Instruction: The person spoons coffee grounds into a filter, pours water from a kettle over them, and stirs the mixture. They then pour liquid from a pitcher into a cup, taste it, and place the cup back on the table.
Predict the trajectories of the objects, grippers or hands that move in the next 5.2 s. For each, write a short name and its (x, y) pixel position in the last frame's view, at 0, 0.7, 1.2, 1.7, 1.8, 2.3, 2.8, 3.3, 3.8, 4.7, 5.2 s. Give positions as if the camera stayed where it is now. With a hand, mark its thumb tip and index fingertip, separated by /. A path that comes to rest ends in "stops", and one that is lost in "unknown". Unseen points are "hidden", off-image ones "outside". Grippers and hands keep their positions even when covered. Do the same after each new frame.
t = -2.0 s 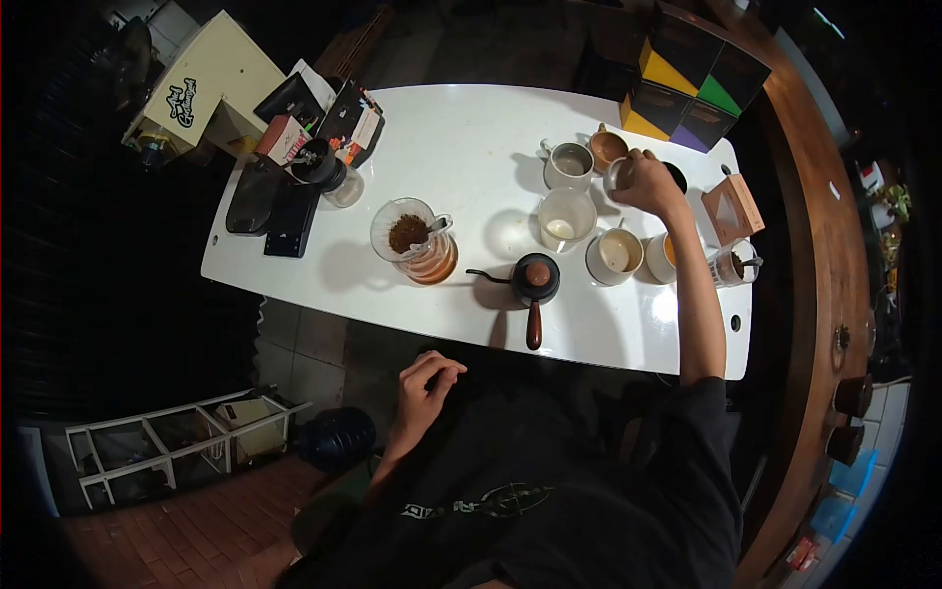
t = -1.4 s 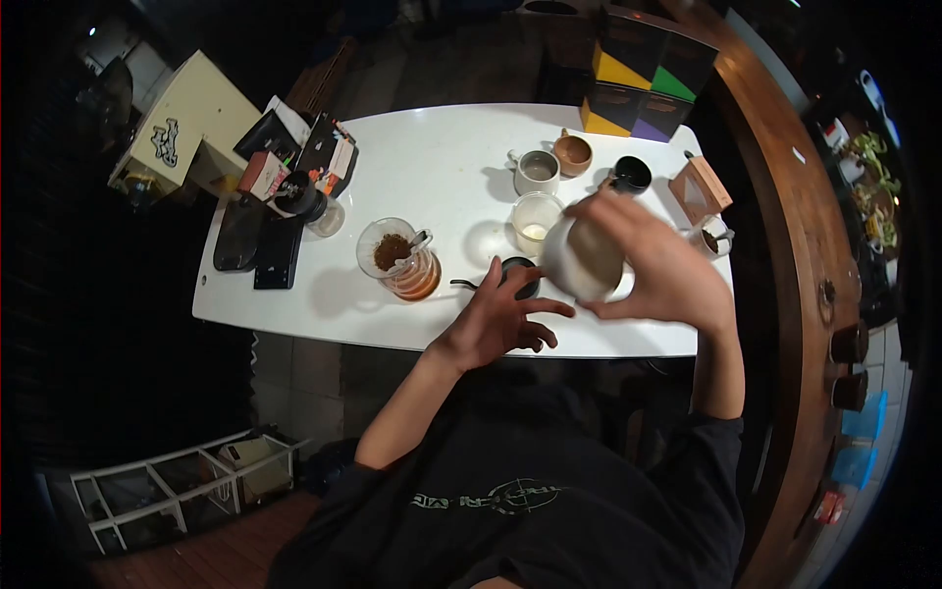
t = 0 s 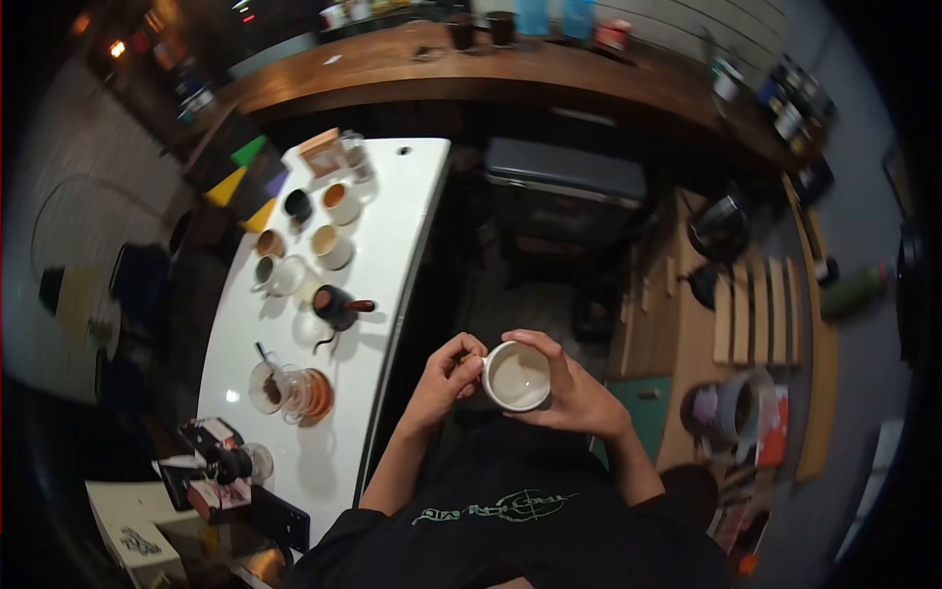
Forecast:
white mug with brown handle: (517, 375) (671, 459) (693, 417) (690, 387) (690, 383) (696, 372) (710, 378) (710, 399) (712, 402) stops
clear plastic pitcher: (724, 411) (724, 411) (724, 411) (733, 404) (734, 402) (741, 417) (744, 446) (745, 447) (750, 448) (757, 451) (760, 454)
left hand: (481, 357)/(481, 364) (665, 427)/(647, 447) (684, 397)/(672, 417) (674, 370)/(662, 393) (673, 365)/(660, 389) (682, 347)/(667, 374) (702, 363)/(690, 382) (701, 382)/(689, 403) (701, 386)/(690, 407) stops
right hand: (512, 418)/(518, 334) (652, 487)/(696, 438) (746, 451)/(737, 447) (748, 441)/(731, 457) (753, 441)/(736, 456) (769, 461)/(754, 474) (790, 481)/(775, 497) (796, 474)/(780, 498) (798, 468)/(788, 493) stops

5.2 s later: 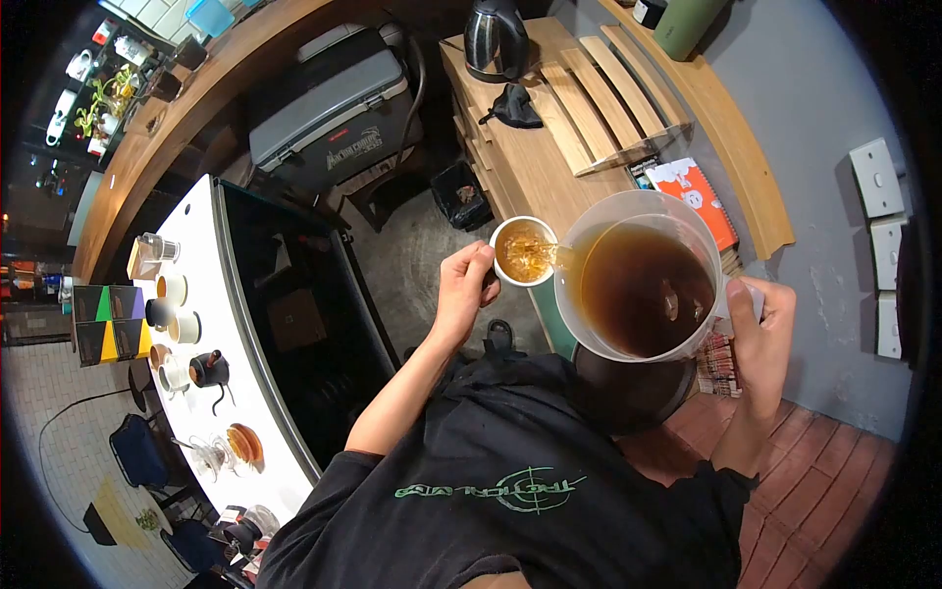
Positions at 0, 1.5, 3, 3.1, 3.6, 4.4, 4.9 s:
white mug with brown handle: (524, 250) (524, 248) (493, 246) (491, 246) (480, 249) (358, 288) (243, 338)
clear plastic pitcher: (639, 277) (663, 254) (624, 199) (626, 203) (622, 216) stops
left hand: (490, 245)/(494, 273) (487, 243)/(498, 266) (455, 236)/(459, 268) (454, 236)/(456, 268) (438, 240)/(439, 274) (308, 301)/(330, 320) (197, 358)/(222, 365)
right hand: (728, 278)/(737, 323) (748, 281)/(737, 309) (679, 230)/(670, 242) (682, 235)/(671, 247) (685, 241)/(706, 236) (349, 335)/(313, 257) (241, 376)/(200, 328)

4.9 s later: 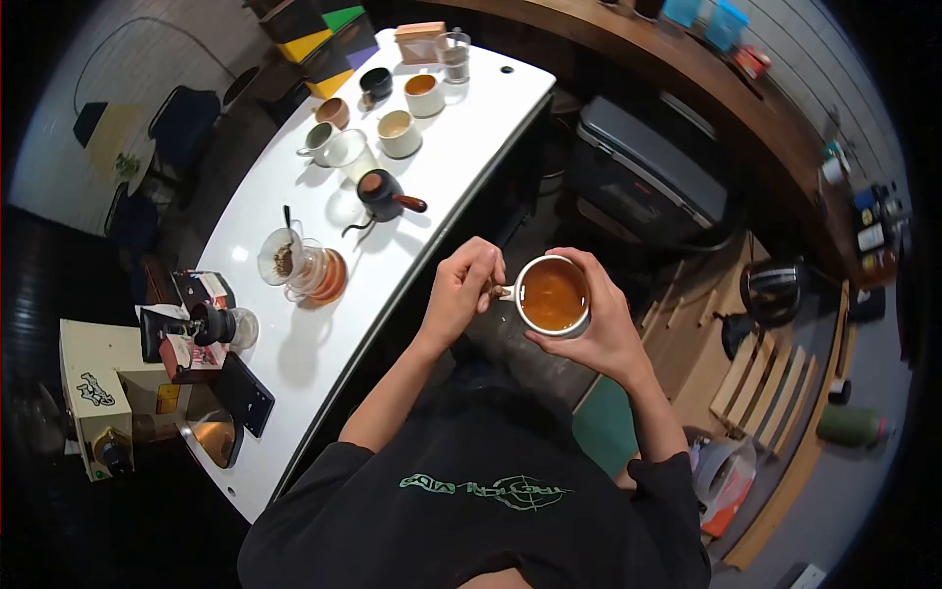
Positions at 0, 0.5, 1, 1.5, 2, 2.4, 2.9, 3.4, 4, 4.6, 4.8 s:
white mug with brown handle: (552, 296) (394, 162) (289, 116) (250, 178) (254, 205) stops
brown ceramic mug: (333, 113) (333, 113) (333, 113) (333, 113) (333, 113) (333, 113) (336, 112) (330, 113) (288, 62) (519, 272) (613, 335)
left hand: (495, 247)/(501, 281) (378, 239)/(405, 265) (345, 234)/(371, 252) (327, 246)/(361, 262) (299, 269)/(339, 282) (302, 279)/(336, 291) (309, 268)/(352, 272) (303, 265)/(353, 272) (298, 235)/(342, 215) (488, 242)/(543, 232) (602, 310)/(623, 307)
right hand: (535, 334)/(558, 253) (383, 195)/(371, 119) (288, 133)/(270, 100) (257, 185)/(235, 170) (260, 211)/(242, 197) (258, 216)/(242, 198) (314, 119)/(317, 96) (321, 126)/(328, 107) (283, 81)/(282, 58) (516, 302)/(538, 232) (606, 372)/(642, 318)

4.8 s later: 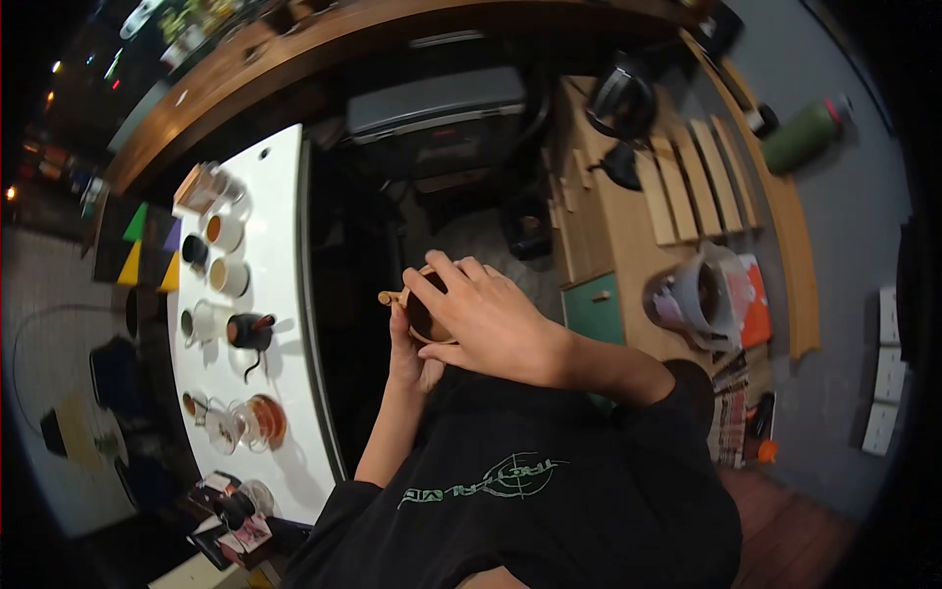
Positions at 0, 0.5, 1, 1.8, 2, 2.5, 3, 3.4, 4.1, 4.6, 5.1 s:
brown ceramic mug: (427, 306) (628, 289) (649, 268) (629, 257) (628, 259) (629, 260) (630, 261) (631, 262) (630, 267) stops
clear plastic pitcher: (695, 296) (695, 296) (706, 292) (712, 298) (713, 294) (714, 276) (716, 274) (719, 278) (719, 283) (717, 286) (712, 289)
left hand: (388, 302)/(431, 270) (565, 262)/(608, 258) (596, 228)/(626, 243) (596, 226)/(626, 239) (598, 230)/(630, 239) (598, 229)/(630, 239) (604, 233)/(634, 242) (603, 233)/(635, 242) (597, 235)/(631, 245) stops
right hand: (435, 345)/(420, 279) (758, 336)/(763, 334) (737, 325)/(725, 341) (776, 300)/(777, 334) (777, 292)/(778, 327) (774, 264)/(775, 297) (771, 263)/(766, 275) (775, 266)/(769, 280) (774, 274)/(769, 277) (773, 276)/(769, 283) (772, 279)/(765, 295)

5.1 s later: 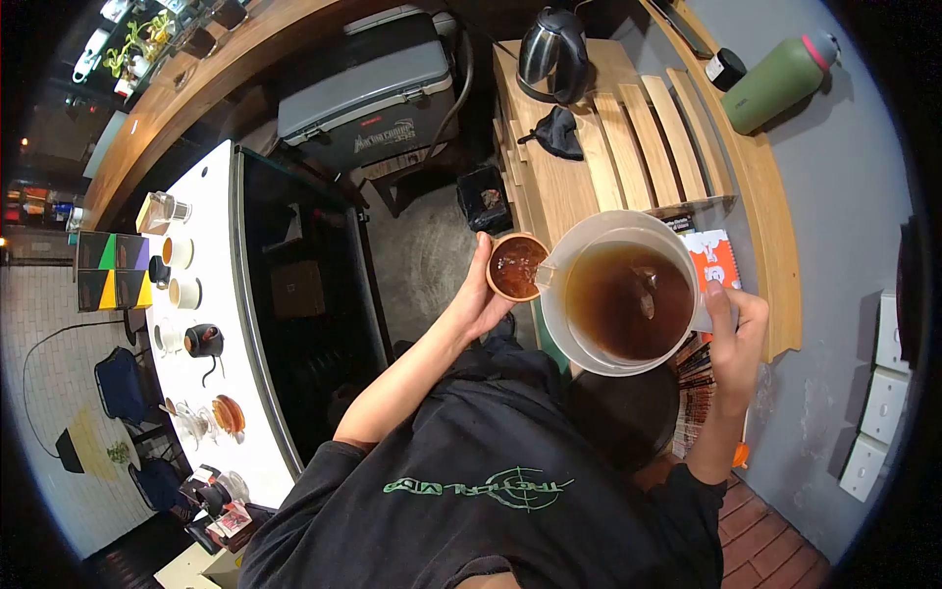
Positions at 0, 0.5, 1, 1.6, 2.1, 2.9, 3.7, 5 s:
brown ceramic mug: (518, 267) (516, 265) (511, 263) (506, 264) (505, 259) (493, 252) (406, 277) (164, 372)
clear plastic pitcher: (620, 293) (641, 283) (647, 259) (642, 257) (644, 270) (645, 279) (645, 279) hidden
left hand: (477, 232)/(532, 237) (475, 230)/(530, 236) (468, 227)/(526, 233) (461, 229)/(522, 233) (455, 226)/(518, 227) (447, 222)/(506, 222) (353, 262)/(410, 243) (192, 401)/(212, 373)
right hand: (709, 285)/(702, 302) (720, 300)/(711, 332) (713, 287)/(698, 305) (700, 284)/(689, 290) (705, 301)/(700, 300) (739, 326)/(746, 314) (412, 325)/(393, 226) (174, 393)/(149, 358)

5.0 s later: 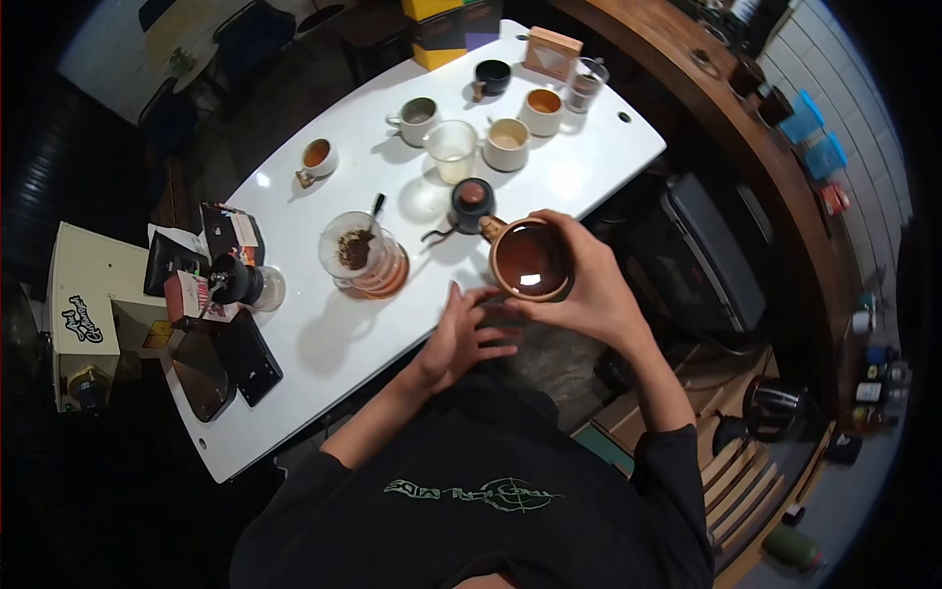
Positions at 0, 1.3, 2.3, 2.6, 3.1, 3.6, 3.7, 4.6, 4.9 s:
brown ceramic mug: (530, 261) (349, 111) (353, 117) stops
left hand: (454, 281)/(506, 295) (419, 244)/(459, 249) (402, 235)/(449, 240) (402, 244)/(446, 249) (417, 288)/(436, 285) (447, 313)/(465, 315) (469, 305)/(484, 309) (534, 266)/(555, 270) (523, 249)/(529, 254)
right hand: (515, 302)/(539, 218) (354, 123)/(337, 99) (359, 129)/(343, 105) (362, 129)/(348, 111) (354, 65)/(351, 52) (650, 262)/(667, 254) (614, 304)/(629, 287) (613, 269)/(607, 241) (571, 225)/(562, 205)

